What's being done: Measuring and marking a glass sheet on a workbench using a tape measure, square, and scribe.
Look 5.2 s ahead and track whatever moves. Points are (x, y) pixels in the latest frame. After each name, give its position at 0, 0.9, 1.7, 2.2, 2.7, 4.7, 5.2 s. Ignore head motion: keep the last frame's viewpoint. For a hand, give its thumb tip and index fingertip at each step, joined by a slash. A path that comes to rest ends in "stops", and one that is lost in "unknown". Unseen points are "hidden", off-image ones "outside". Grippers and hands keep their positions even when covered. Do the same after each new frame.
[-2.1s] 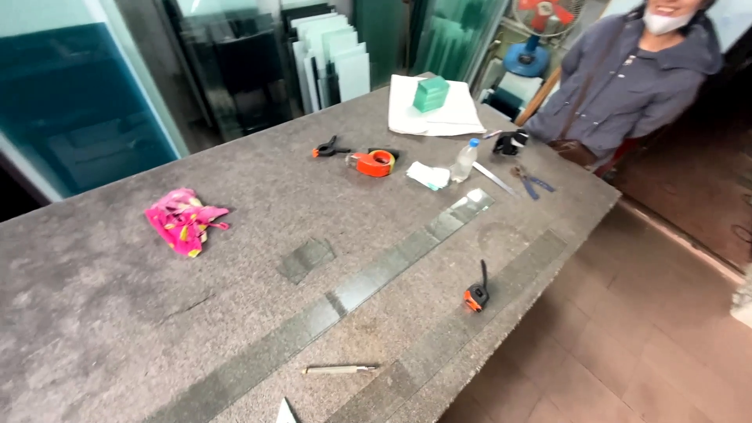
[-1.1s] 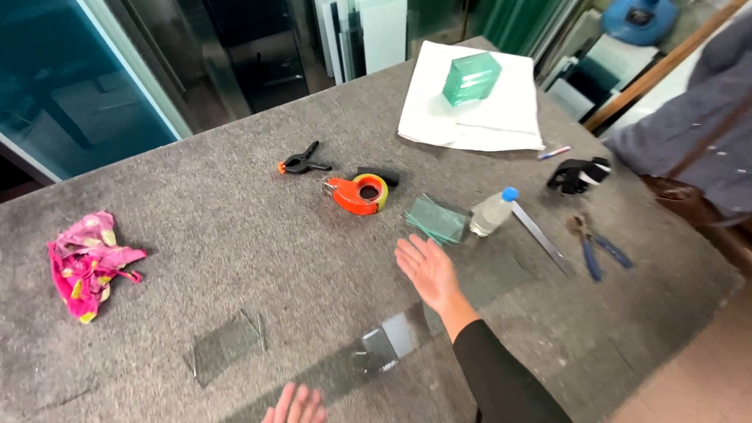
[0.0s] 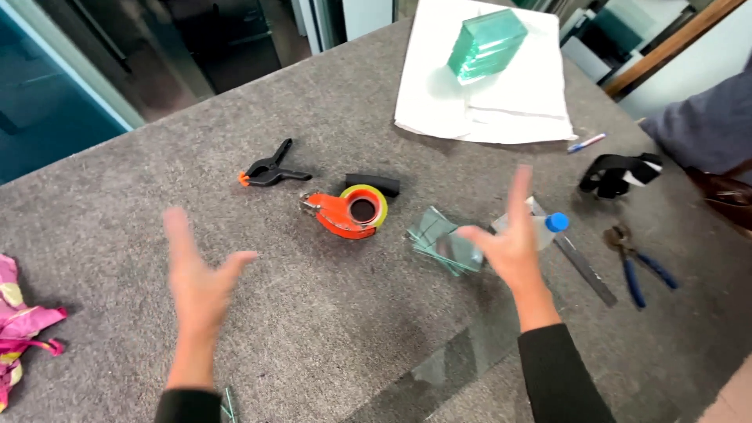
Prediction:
orange packing tape dispenser: (348, 211) (305, 218) (376, 218) outside (727, 360) (667, 344) (667, 344)
left hand: (249, 253)/(176, 212) (277, 242)/(289, 201) (315, 265)/(335, 186) outside (679, 357)/(710, 331) unknown
right hand: (461, 229)/(520, 171) (322, 248)/(308, 182) (404, 292)/(398, 155) outside outside unknown

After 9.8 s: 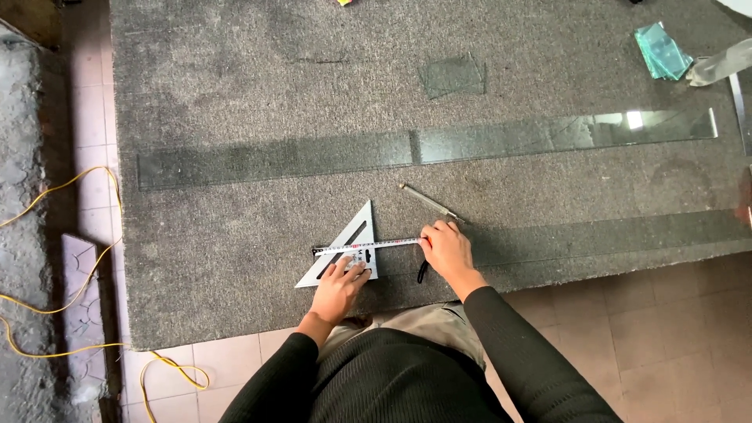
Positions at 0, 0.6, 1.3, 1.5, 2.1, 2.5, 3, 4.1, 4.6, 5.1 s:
orange and black tape measure: (425, 241) (428, 242) (428, 242) (427, 241) (428, 242) (428, 243) (427, 243) (428, 242) (478, 222) (495, 205)
right hand: (421, 241)/(427, 242) (422, 243)/(427, 243) (422, 240)/(426, 242) (422, 240)/(427, 243) (422, 240)/(426, 242) (422, 240)/(427, 242) (422, 240)/(426, 243) (423, 242)/(427, 242) (462, 214)/(479, 209) (432, 219)/(445, 216)

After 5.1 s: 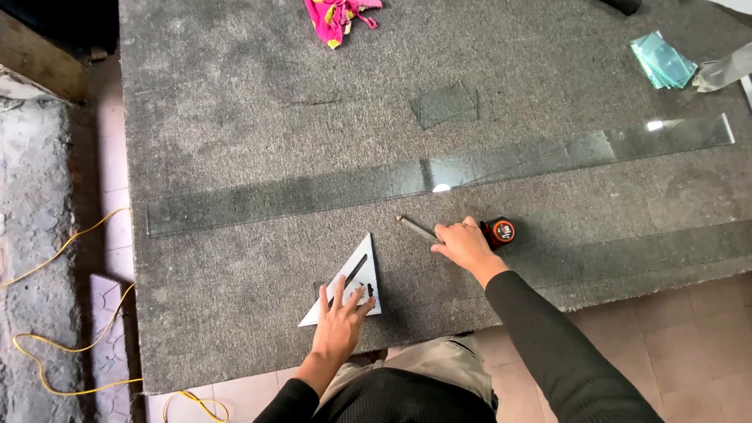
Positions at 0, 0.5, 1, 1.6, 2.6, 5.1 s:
pen-shaped glass cutter: (423, 231) (461, 271) (468, 307) (443, 330) (394, 355) (405, 242)
right hand: (433, 249)/(446, 246) (435, 265)/(440, 268) (441, 299)/(448, 303) (420, 318)/(420, 315) (382, 333)/(385, 342) (413, 260)/(415, 245)

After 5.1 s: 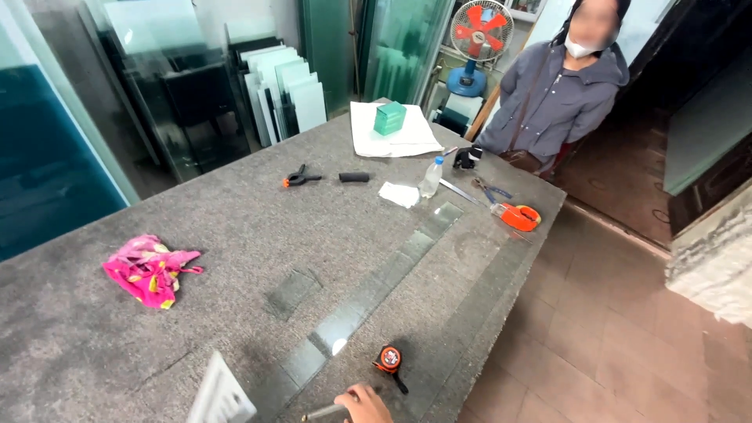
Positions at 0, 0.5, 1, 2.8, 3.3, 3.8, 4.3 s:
pen-shaped glass cutter: (330, 410) (340, 375) stops
long glass strip: (464, 335) (464, 335) (464, 335) (464, 335) (457, 330) (461, 323) (456, 314)
right hand: (347, 421)/(340, 406) outside outside outside outside outside (332, 399)/(331, 408)

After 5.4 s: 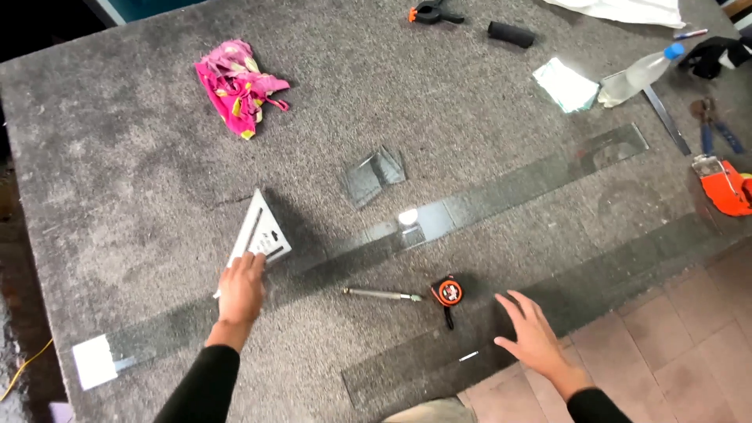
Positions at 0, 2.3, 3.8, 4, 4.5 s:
orange and black tape measure: (448, 291) (444, 298) outside outside outside
silver triangular square: (259, 237) (330, 361) (293, 415) (285, 422) (285, 422)
long glass strip: (541, 305) (491, 297) stops
left hand: (252, 274)/(261, 262) (313, 377)/(313, 367) outside/(324, 400) outside outside
right hand: (499, 337)/(498, 297) (442, 313)/(436, 287) outside/(374, 411) outside outside/(379, 421)

